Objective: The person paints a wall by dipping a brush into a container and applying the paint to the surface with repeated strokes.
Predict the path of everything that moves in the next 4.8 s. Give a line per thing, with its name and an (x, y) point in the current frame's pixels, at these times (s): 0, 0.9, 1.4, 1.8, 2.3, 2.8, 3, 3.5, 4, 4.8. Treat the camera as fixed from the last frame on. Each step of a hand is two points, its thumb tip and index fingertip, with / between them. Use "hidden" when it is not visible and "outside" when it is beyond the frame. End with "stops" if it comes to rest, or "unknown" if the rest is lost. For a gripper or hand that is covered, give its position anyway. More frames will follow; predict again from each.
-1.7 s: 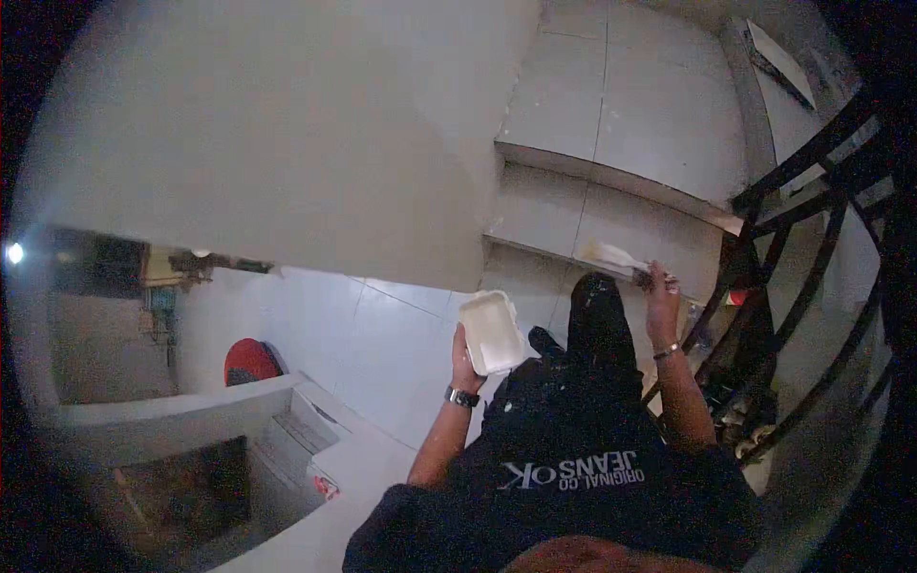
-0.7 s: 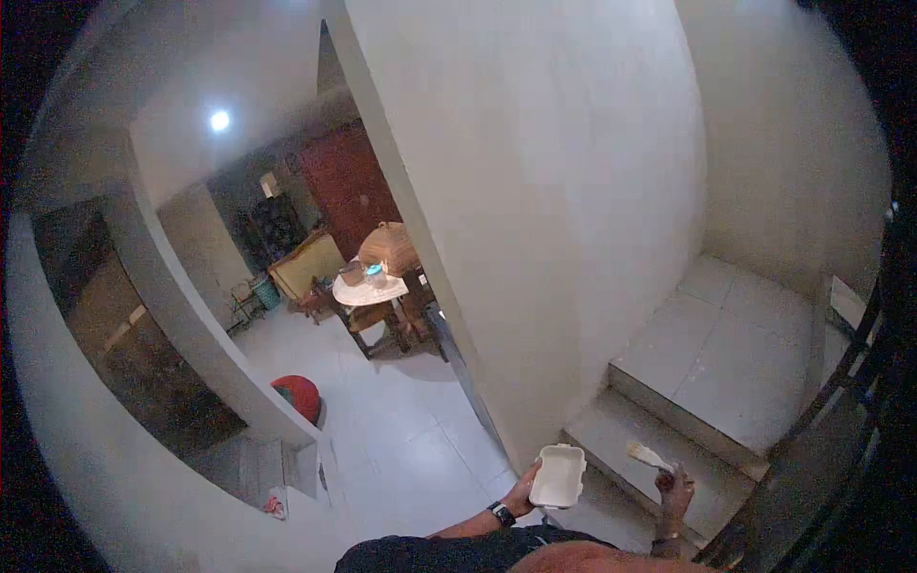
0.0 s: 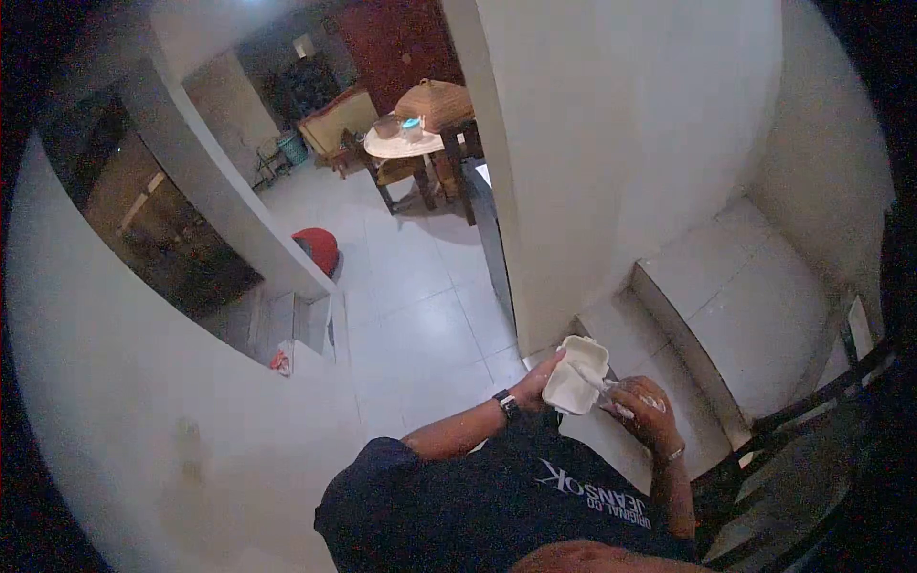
white rectangular plastic paint container: (576, 375) (570, 389) (570, 395) (544, 393) (527, 387) (531, 388) (538, 385) (531, 388) (529, 386) (521, 390)
paint-covered flat paintbrush: (609, 387) (602, 406) (606, 407) (592, 400) (591, 358) (598, 358) (596, 340) (591, 361) (591, 336) (598, 325)
left hand: (564, 349)/(588, 359) (561, 362)/(580, 372) (561, 369)/(579, 379) (530, 366)/(550, 376) (515, 361)/(531, 372) (519, 362)/(535, 372) (525, 358)/(540, 368) (518, 357)/(536, 371) (521, 361)/(526, 366) (510, 365)/(522, 374)
right hand: (610, 408)/(611, 392) (596, 427)/(598, 413) (634, 424)/(626, 422) (608, 418)/(605, 416) (593, 375)/(594, 376) (603, 370)/(600, 369) (601, 352)/(599, 352) (595, 373)/(591, 371) (601, 353)/(597, 353) (606, 342)/(606, 342)

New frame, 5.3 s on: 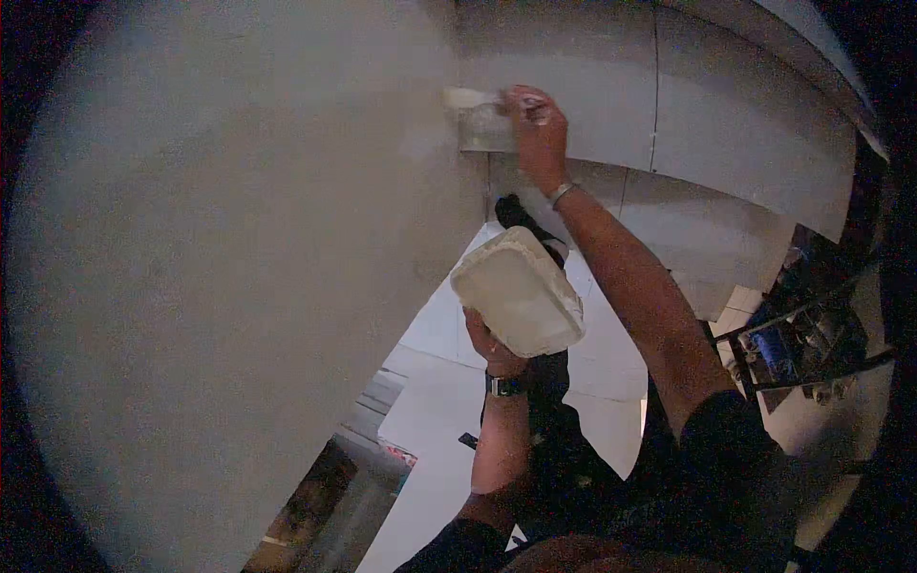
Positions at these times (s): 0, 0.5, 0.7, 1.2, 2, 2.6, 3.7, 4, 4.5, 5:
white rectangular plastic paint container: (517, 292) (507, 292) (511, 291) (509, 291) (505, 291) (516, 265) (541, 246) (537, 241) (514, 261) (511, 260)
paint-covered flat paintbrush: (487, 99) (455, 96) (490, 98) (407, 115) (393, 145) (573, 183) (609, 213) (614, 193) (502, 122) (503, 124)
left hand: (482, 324)/(483, 276) (454, 304)/(480, 267) (462, 302)/(479, 268) (460, 306)/(478, 268) (457, 302)/(483, 267) (462, 273)/(488, 234) (484, 250)/(510, 208) (479, 251)/(507, 212) (463, 274)/(485, 239) (461, 273)/(480, 237)
right hand: (507, 96)/(509, 94) (482, 98)/(480, 93) (515, 97)/(521, 95) (461, 100)/(456, 99) (448, 121)/(434, 120) (619, 212)/(617, 182) (673, 202)/(653, 202) (682, 189)/(659, 186) (527, 125)/(528, 121) (524, 122)/(525, 119)

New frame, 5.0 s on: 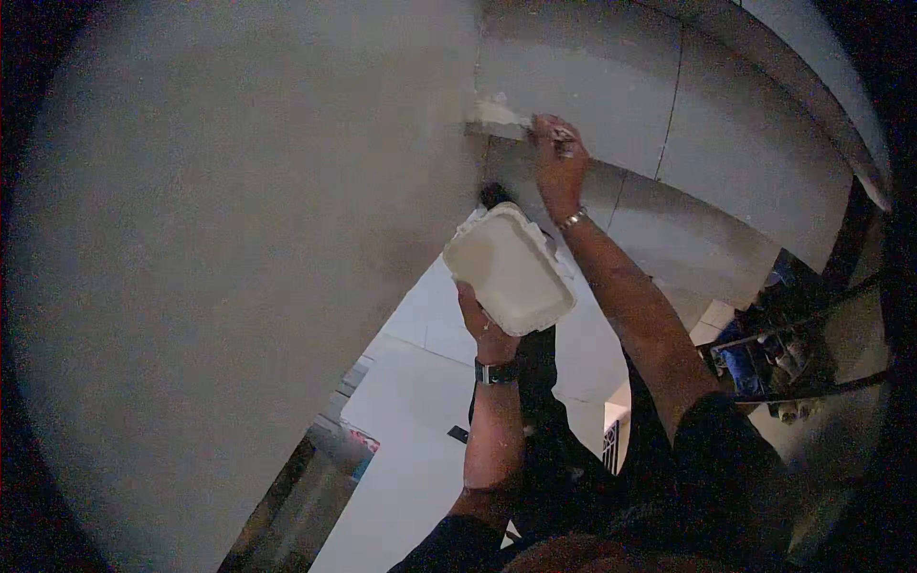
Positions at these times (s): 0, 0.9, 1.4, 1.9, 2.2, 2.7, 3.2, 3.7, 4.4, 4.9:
paint-covered flat paintbrush: (517, 120) (504, 119) (503, 113) (503, 114) (468, 98) (513, 93) (507, 93) (461, 94) (482, 74) (515, 86)
left hand: (455, 279)/(477, 240) (445, 288)/(470, 254) (444, 287)/(463, 252) (451, 285)/(468, 249) (447, 289)/(467, 252) (445, 288)/(469, 249) (447, 291)/(464, 253) (448, 290)/(462, 254) (445, 288)/(484, 244) (449, 285)/(474, 252)
right hand: (541, 123)/(541, 119) (529, 122)/(532, 119) (520, 117)/(526, 111) (525, 114)/(527, 111) (526, 96)/(511, 91) (537, 93)/(532, 93) (528, 89)/(526, 87) (516, 89)/(507, 83) (524, 71)/(510, 70) (535, 84)/(538, 84)

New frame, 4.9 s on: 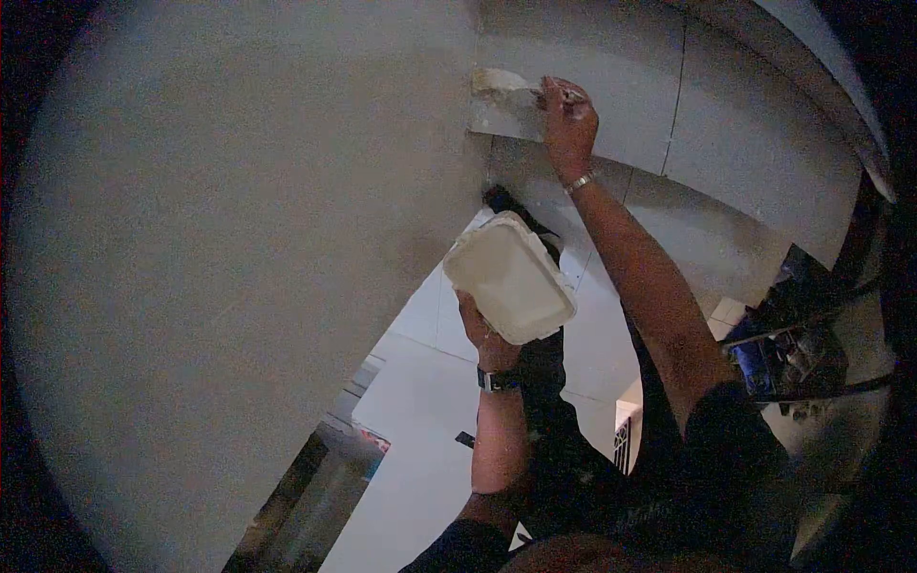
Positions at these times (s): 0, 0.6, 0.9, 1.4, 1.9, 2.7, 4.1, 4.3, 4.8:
white rectangular plastic paint container: (510, 279) (509, 282) (508, 287) (502, 375) (493, 513) (477, 508) (473, 290) (477, 277) (488, 266)
paint-covered flat paintbrush: (521, 83) (482, 82) (498, 97) (764, 210) (640, 572) outside (505, 147) (449, 123) (410, 129)
left hand: (457, 289)/(482, 254) (455, 293)/(480, 255) (462, 299)/(479, 259) (443, 385)/(484, 340) (437, 521)/(480, 491) (432, 511)/(466, 497) (427, 304)/(459, 248) (430, 283)/(454, 242) (437, 270)/(469, 237)
right hand: (542, 81)/(546, 81) (519, 78)/(509, 77) (522, 93)/(521, 96) (816, 255)/(810, 217) outside/(687, 572) outside (561, 166)/(549, 158) (494, 125)/(493, 118) (442, 122)/(443, 119)

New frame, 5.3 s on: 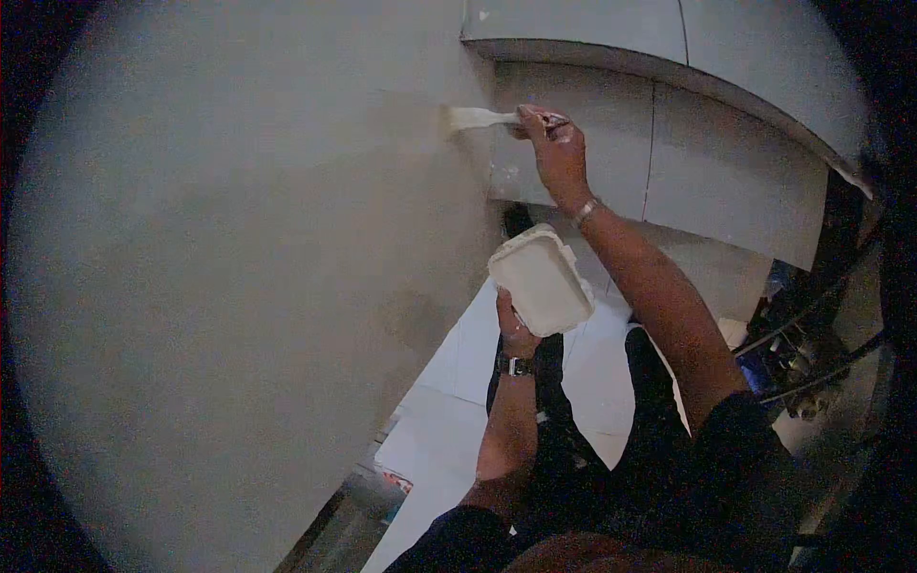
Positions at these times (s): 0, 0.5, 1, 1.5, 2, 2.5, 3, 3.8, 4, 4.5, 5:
paint-covered flat paintbrush: (497, 119) (384, 130) (493, 130) (441, 139) (473, 135) (465, 134) (431, 134) (416, 135) (481, 141) (411, 160) (436, 131)
left hand: (498, 288)/(522, 252) (502, 302)/(524, 278) (503, 301)/(522, 273) (501, 298)/(521, 270) (498, 299)/(522, 271) (498, 300)/(517, 272) (498, 302)/(523, 273) (500, 303)/(524, 272) (503, 303)/(522, 274) (484, 313)/(499, 308) (501, 293)/(519, 269)
right hand: (521, 115)/(521, 114) (461, 108)/(438, 109) (508, 122)/(512, 127) (481, 131)/(470, 131) (492, 122)/(493, 128) (488, 128)/(485, 129) (466, 121)/(458, 120) (482, 122)/(461, 119) (499, 137)/(499, 135) (483, 129)/(454, 127) (451, 125)/(456, 128)

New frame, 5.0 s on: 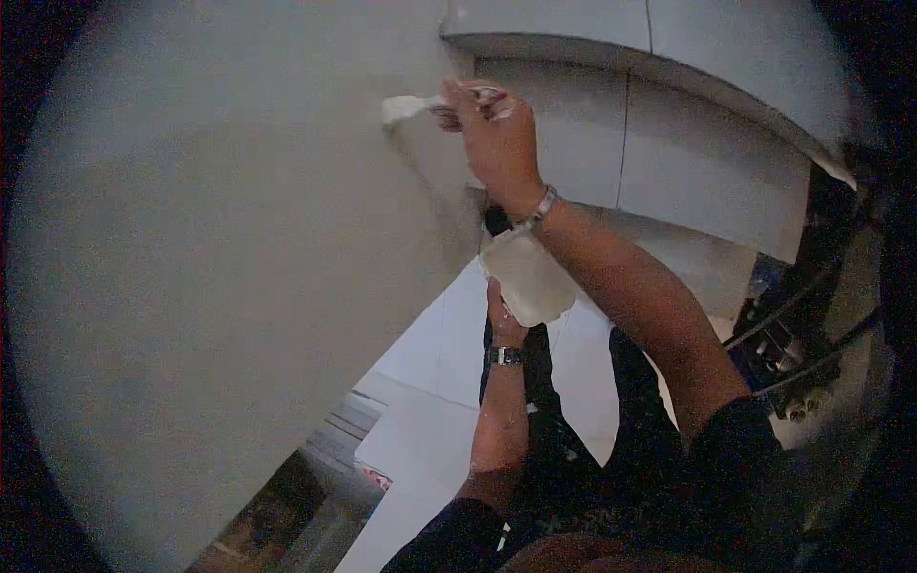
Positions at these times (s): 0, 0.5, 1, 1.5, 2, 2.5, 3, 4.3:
white rectangular plastic paint container: (529, 278) (550, 317) (560, 572) (535, 567) (500, 467) (481, 572) (491, 456) (459, 415)
paint-covered flat paintbrush: (433, 103) (728, 277) outside outside (602, 370) (700, 413) (466, 27) outside
left hand: (489, 278)/(509, 257) (485, 314)/(527, 265) outside/(565, 543) outside/(513, 542) (422, 476)/(470, 421) (401, 558)/(496, 553) (409, 471)/(460, 405) (372, 438)/(414, 360)
right hand: (447, 97)/(451, 103) (787, 283)/(762, 267) outside unknown

